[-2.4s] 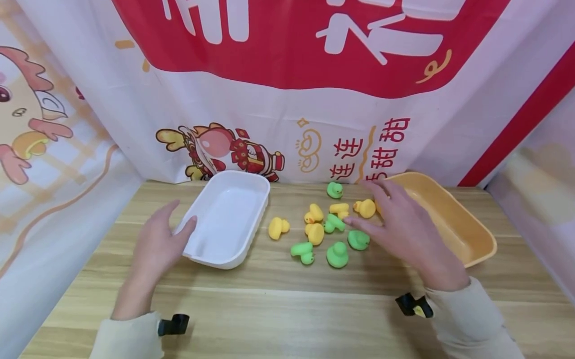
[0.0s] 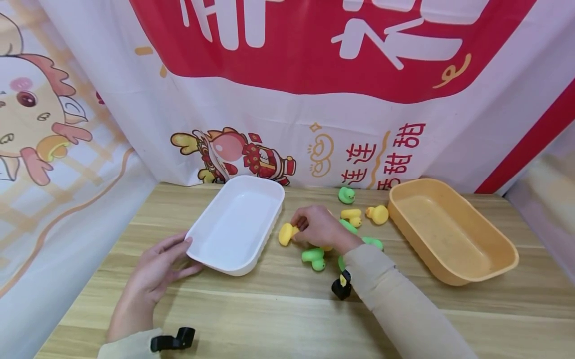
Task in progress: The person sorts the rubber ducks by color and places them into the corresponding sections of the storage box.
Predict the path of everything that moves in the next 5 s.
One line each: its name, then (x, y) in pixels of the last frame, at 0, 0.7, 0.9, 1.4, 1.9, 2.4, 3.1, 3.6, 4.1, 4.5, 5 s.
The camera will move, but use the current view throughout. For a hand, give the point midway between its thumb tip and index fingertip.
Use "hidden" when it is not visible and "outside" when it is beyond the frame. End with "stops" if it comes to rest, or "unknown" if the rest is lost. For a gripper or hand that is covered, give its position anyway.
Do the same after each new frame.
yellow rubber duck: (287, 234) (290, 223) (287, 220) (268, 213) (242, 225) (223, 242) (213, 253) stops
right hand: (288, 232) (291, 223) (287, 217) (268, 207) (239, 218) (218, 232) (206, 246) (206, 246) (205, 231) (228, 200) (282, 196)

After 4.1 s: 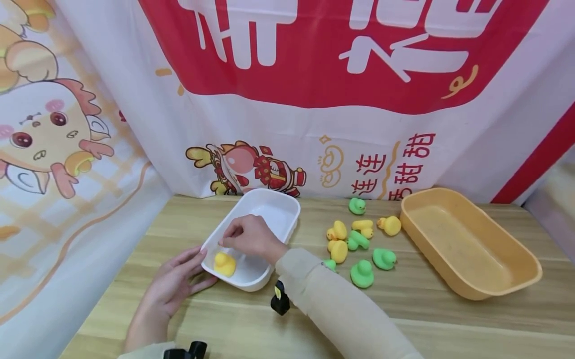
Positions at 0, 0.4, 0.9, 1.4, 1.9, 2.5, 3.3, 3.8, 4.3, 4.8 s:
yellow rubber duck: (337, 231) (337, 231) (337, 231) (337, 231) (336, 232) (334, 231) (327, 227) (324, 217) (309, 213) (287, 215)
right hand: (218, 241) (240, 209) (293, 206) (321, 216) (326, 224) (327, 227) (322, 226) (317, 215) (302, 211) (280, 214)

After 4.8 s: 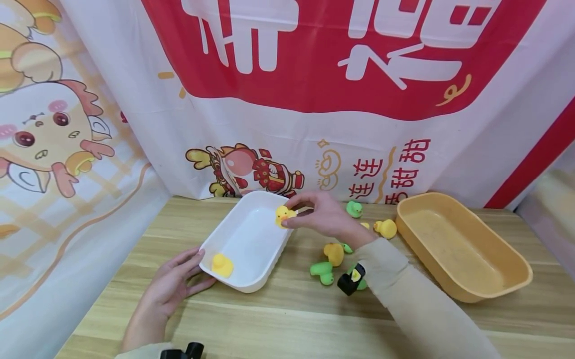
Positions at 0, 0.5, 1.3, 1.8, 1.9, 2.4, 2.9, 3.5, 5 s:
yellow rubber duck: (286, 216) (258, 233) (244, 268) stops
right hand: (278, 216) (252, 232) (239, 267) (241, 267) (242, 268) (245, 267) (239, 256) (246, 241) (320, 242)

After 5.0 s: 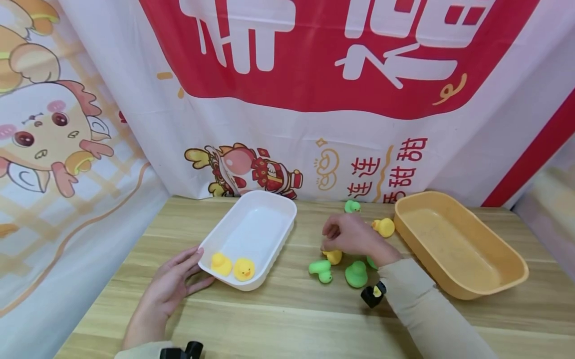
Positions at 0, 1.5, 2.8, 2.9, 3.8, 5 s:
yellow rubber duck: (333, 256) (330, 256) (315, 232) (315, 231) (302, 230) (237, 235)
right hand: (319, 241) (317, 251) (309, 224) (309, 223) (299, 223) (233, 228)

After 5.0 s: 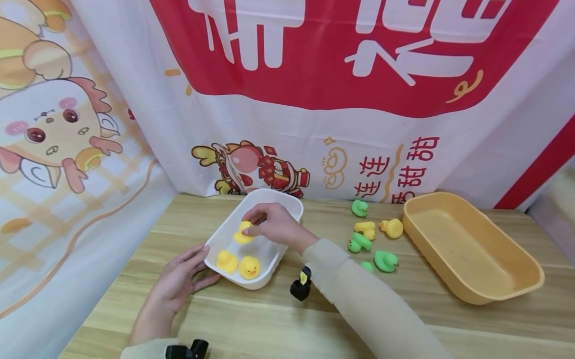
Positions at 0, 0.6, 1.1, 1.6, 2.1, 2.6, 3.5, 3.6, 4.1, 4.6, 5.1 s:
yellow rubber duck: (243, 233) (239, 241) (241, 246) stops
right hand: (240, 226) (234, 235) (237, 241) (237, 241) (235, 219) (264, 209) (333, 211) (341, 211) (363, 215) (362, 219) (356, 221)

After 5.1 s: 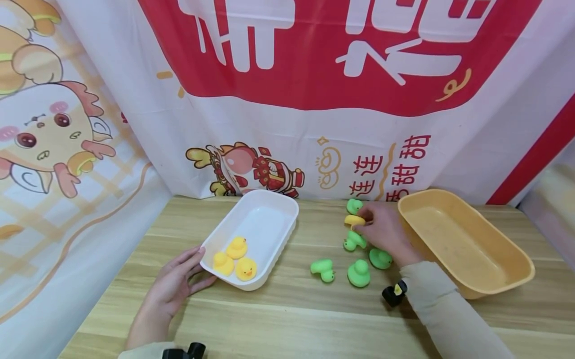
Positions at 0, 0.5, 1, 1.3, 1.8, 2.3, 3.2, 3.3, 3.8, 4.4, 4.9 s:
yellow rubber duck: (355, 221) (352, 222) (342, 218) (331, 219) (310, 221) (286, 222) (254, 243) (254, 245) (259, 251) stops
right hand: (351, 220) (348, 219) (340, 214) (329, 214) (309, 216) (282, 216) (248, 235) (248, 239) (252, 243) (253, 239) (251, 233)

